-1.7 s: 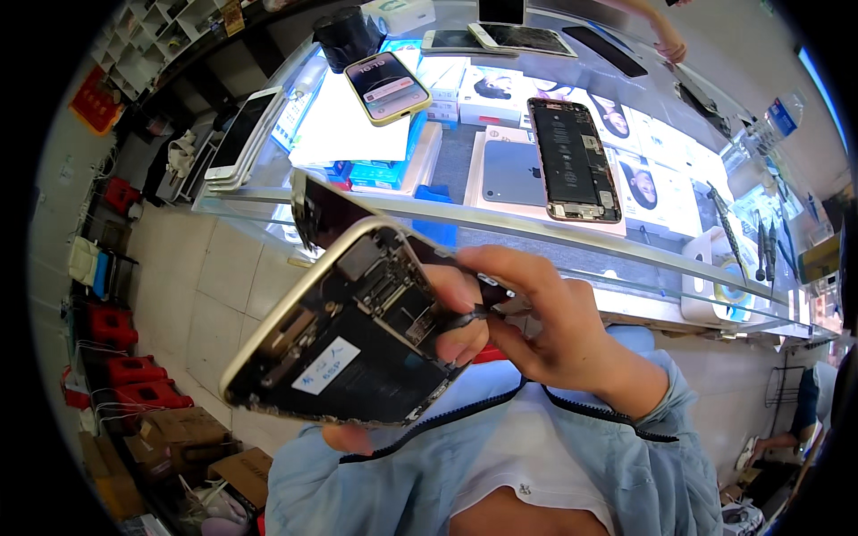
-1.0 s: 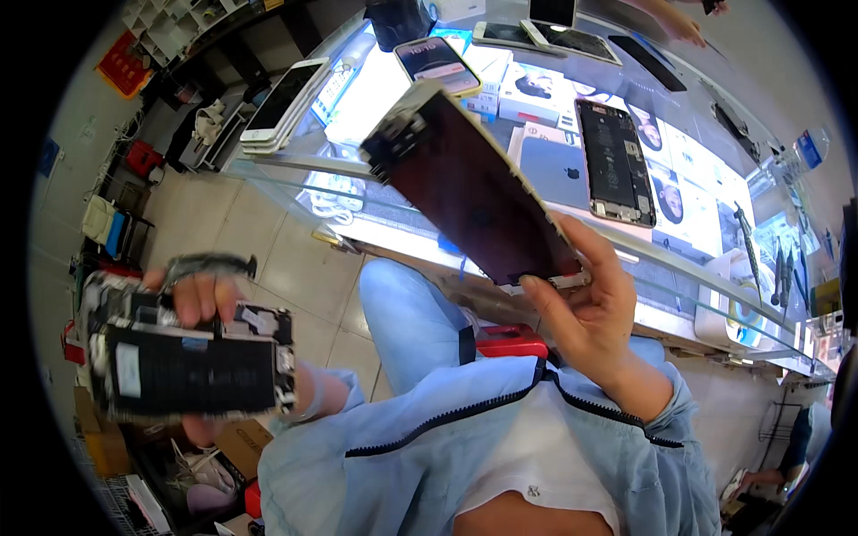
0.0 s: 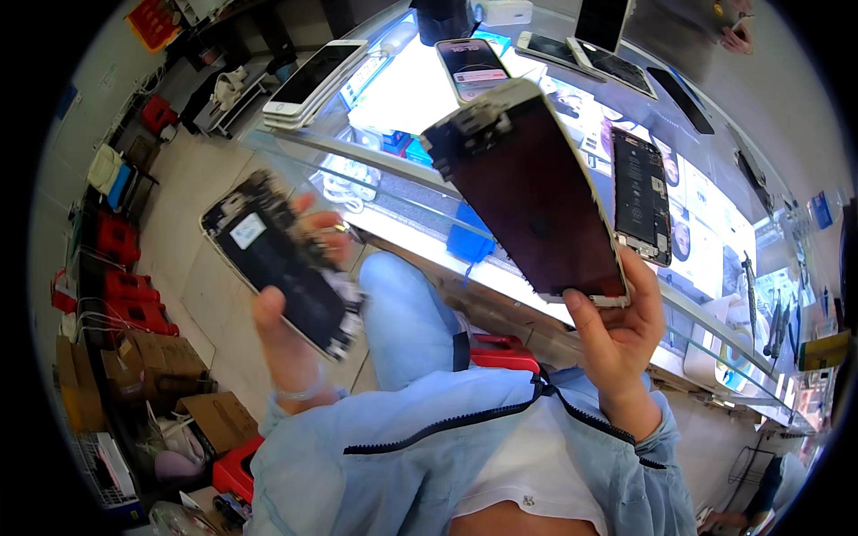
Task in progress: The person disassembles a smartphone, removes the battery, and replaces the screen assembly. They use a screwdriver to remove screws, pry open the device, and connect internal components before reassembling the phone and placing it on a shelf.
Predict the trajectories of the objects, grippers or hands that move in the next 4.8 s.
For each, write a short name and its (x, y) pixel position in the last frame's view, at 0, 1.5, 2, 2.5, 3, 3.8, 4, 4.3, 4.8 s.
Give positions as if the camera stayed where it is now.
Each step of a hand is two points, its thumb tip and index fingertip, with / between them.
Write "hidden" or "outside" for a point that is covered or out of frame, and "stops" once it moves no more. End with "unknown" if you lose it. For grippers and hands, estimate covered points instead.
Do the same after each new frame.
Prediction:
gold phone body: (282, 265) (488, 277) (502, 288) (510, 300) (524, 306) (577, 325) (577, 323) (552, 314) (591, 310)
white phone screen assembly: (530, 194) (502, 275) (508, 285) (515, 300) (529, 306) (579, 320) (578, 320) (552, 314) (590, 314)
left hand: (271, 295)/(303, 196) (502, 373)/(529, 197) (511, 392)/(539, 207) (522, 412)/(556, 243) (544, 416)/(565, 243) (550, 337)/(572, 310) (553, 339)/(574, 312) (566, 331)/(580, 303) (531, 314)/(535, 286)
right hand: (577, 294)/(609, 241) (546, 396)/(536, 348) (548, 407)/(534, 359) (553, 408)/(540, 368) (577, 389)/(547, 365) (629, 350)/(644, 316) (629, 343)/(643, 321) (603, 343)/(620, 317) (645, 333)/(651, 313)

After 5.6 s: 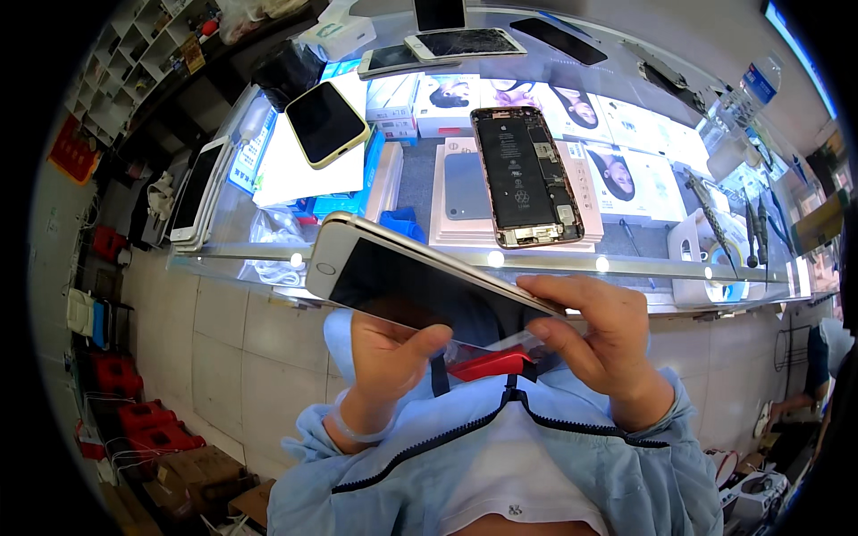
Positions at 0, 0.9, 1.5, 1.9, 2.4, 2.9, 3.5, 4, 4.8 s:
gold phone body: (432, 279) (457, 339) (484, 324) (503, 351) (504, 336) (415, 306) (371, 183) (405, 162) (417, 142)
white phone screen assembly: (429, 289) (457, 344) (485, 335) (504, 356) (502, 349) (415, 311) (371, 183) (406, 159) (417, 140)
open rose-gold phone body with battery: (526, 176) (526, 176) (526, 176) (526, 176) (526, 176) (526, 176) (521, 173) (538, 235) (536, 224)
left hand: (441, 339)/(427, 287) (460, 351)/(455, 325) (474, 362)/(455, 323) (500, 371)/(492, 344) (495, 372)/(474, 319) (329, 296)/(314, 222) (362, 113)/(361, 90) (416, 115)/(396, 94) (441, 225)/(430, 112)
right hand: (524, 332)/(526, 281) (533, 342)/(529, 320) (562, 356)/(561, 323) (536, 363)/(536, 331) (546, 350)/(546, 317) (518, 356)/(512, 300) (515, 302)/(515, 221) (563, 332)/(553, 295) (552, 325)/(549, 264)

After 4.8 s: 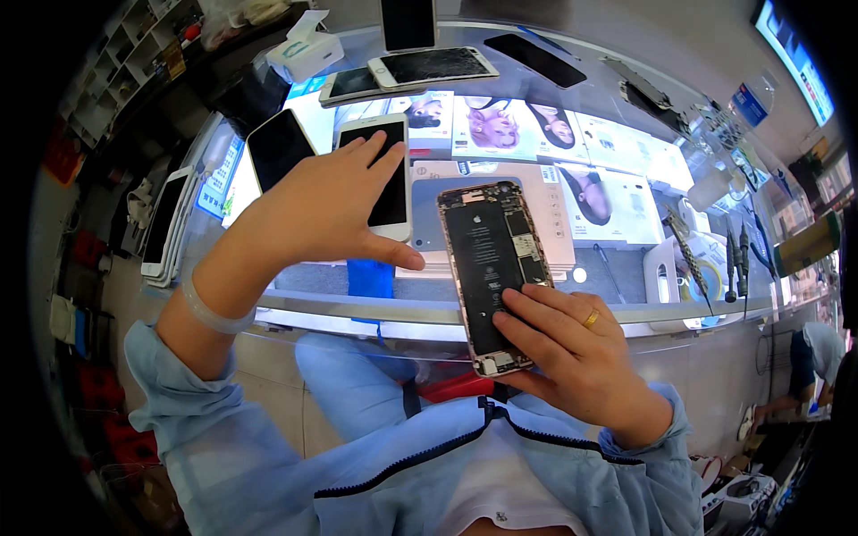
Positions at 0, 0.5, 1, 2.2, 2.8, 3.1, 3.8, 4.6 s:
gold phone body: (375, 181) (378, 191) (387, 199) (381, 202) (378, 201) (376, 201) (379, 199) (265, 148)
white phone screen assembly: (375, 178) (378, 189) (386, 197) (381, 199) (379, 199) (376, 200) (380, 198) (267, 145)
open rose-gold phone body with battery: (496, 275) (511, 271) (512, 267) stops
left hand: (400, 269)/(391, 145) (360, 267)/(396, 132) (353, 293)/(395, 138) (337, 286)/(395, 145) (319, 298)/(384, 149) (320, 300)/(381, 148) (350, 284)/(386, 130) (232, 102)/(259, 84)
right hand: (511, 375)/(507, 319) (520, 372)/(523, 313) (517, 377)/(523, 308) (443, 306)/(437, 254) (423, 304)/(412, 251) (421, 309)/(416, 255) (681, 292)/(696, 269) (707, 280)/(704, 268)

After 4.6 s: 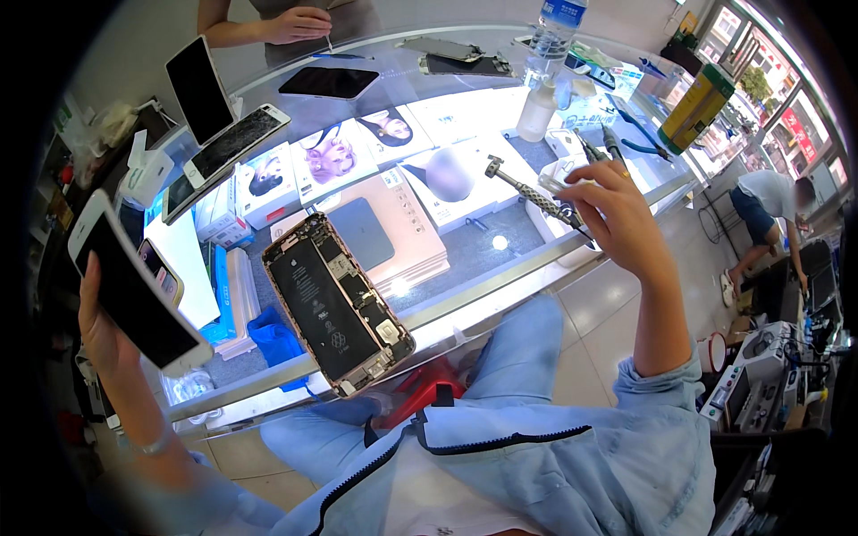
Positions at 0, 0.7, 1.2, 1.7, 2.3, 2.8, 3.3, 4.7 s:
gold phone body: (134, 288) (264, 416) (252, 442) (256, 442) (264, 437) (254, 425) (250, 424) (263, 437)
white phone screen assembly: (134, 285) (264, 415) (252, 443) (257, 442) (264, 439) (255, 427) (250, 426) (264, 438)
thin metal pry blade: (555, 185) (526, 321) (386, 400) (396, 394) (391, 394) (380, 396) (380, 398) (378, 415)
left hand: (97, 264)/(109, 238) (167, 446)/(197, 333) (190, 505)/(183, 381) (194, 511)/(183, 384) (192, 481)/(196, 391) (165, 448)/(165, 394) (167, 456)/(163, 397) (184, 457)/(186, 401)
right hand: (577, 202)/(567, 192) (559, 323)/(553, 312) (401, 395)/(379, 382) (404, 397)/(390, 385) (412, 393)/(396, 385) (412, 394)/(402, 382) (399, 397)/(390, 390) (390, 416)/(386, 411)

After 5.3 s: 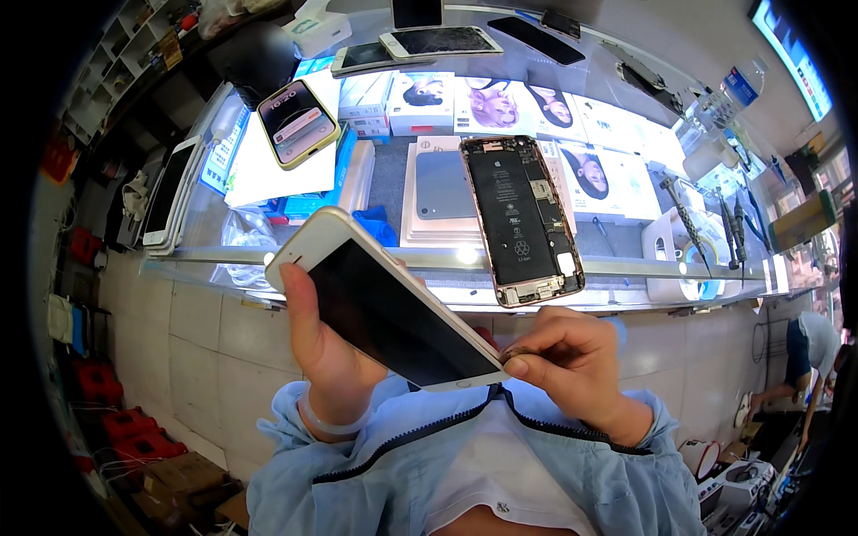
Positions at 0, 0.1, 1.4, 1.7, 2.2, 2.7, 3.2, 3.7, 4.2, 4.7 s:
gold phone body: (389, 308) (389, 309) (401, 333) (400, 333) (396, 356) (386, 306) (346, 258) (318, 258) (330, 258) (313, 255)
white phone screen assembly: (389, 310) (389, 309) (401, 336) (400, 335) (396, 360) (386, 305) (348, 254) (319, 254) (332, 254) (314, 250)
thin metal pry blade: (509, 355) (506, 358) (503, 367) (498, 358) (494, 366) (525, 335) (452, 361) (442, 344) (429, 344) (416, 331)
left hand: (267, 274)/(313, 209) (274, 262)/(322, 209) (282, 282)/(343, 238) (280, 303)/(342, 261) (274, 323)/(352, 278) (272, 226)/(364, 177) (213, 193)/(273, 149) (174, 232)/(225, 167) (181, 236)/(237, 173) (173, 259)/(215, 186)
right hand: (504, 365)/(510, 354) (502, 370)/(506, 358) (499, 381)/(499, 374) (494, 368)/(503, 354) (491, 379)/(490, 369) (535, 340)/(539, 325) (467, 368)/(465, 358) (464, 351)/(460, 340) (443, 344)/(444, 335) (437, 337)/(430, 321)

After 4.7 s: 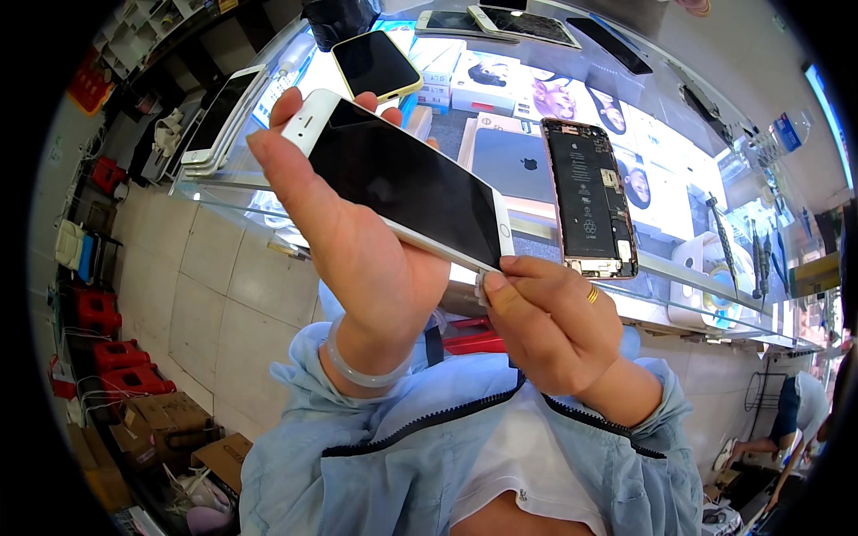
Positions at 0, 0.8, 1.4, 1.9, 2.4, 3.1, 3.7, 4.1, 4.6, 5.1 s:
gold phone body: (399, 185) (389, 179) (399, 179) (396, 181) (393, 183) (402, 186) (388, 193) (395, 215) (393, 198) (411, 200)
white phone screen assembly: (402, 181) (391, 175) (403, 175) (400, 176) (397, 178) (406, 182) (390, 188) (397, 212) (397, 193) (402, 193)
thin metal pry blade: (483, 285) (479, 264) (470, 258) (465, 254) (454, 272) (449, 259) (441, 270) (482, 163) (465, 149) (465, 149)
left hand: (240, 156)/(304, 96) (232, 173)/(294, 105) (241, 186)/(303, 109) (243, 192)/(306, 108) (248, 216)/(303, 121) (246, 223)/(317, 117) (229, 214)/(293, 126) (284, 141)/(344, 105) (298, 125)/(348, 94) (310, 111)/(371, 96)
right hand: (499, 296)/(503, 276) (494, 279)/(499, 264) (485, 270)/(494, 251) (484, 266)/(489, 245) (476, 280)/(475, 257) (472, 270)/(477, 245) (474, 261)/(469, 244) (483, 177)/(475, 149) (467, 170)/(484, 128) (481, 300)/(416, 207)

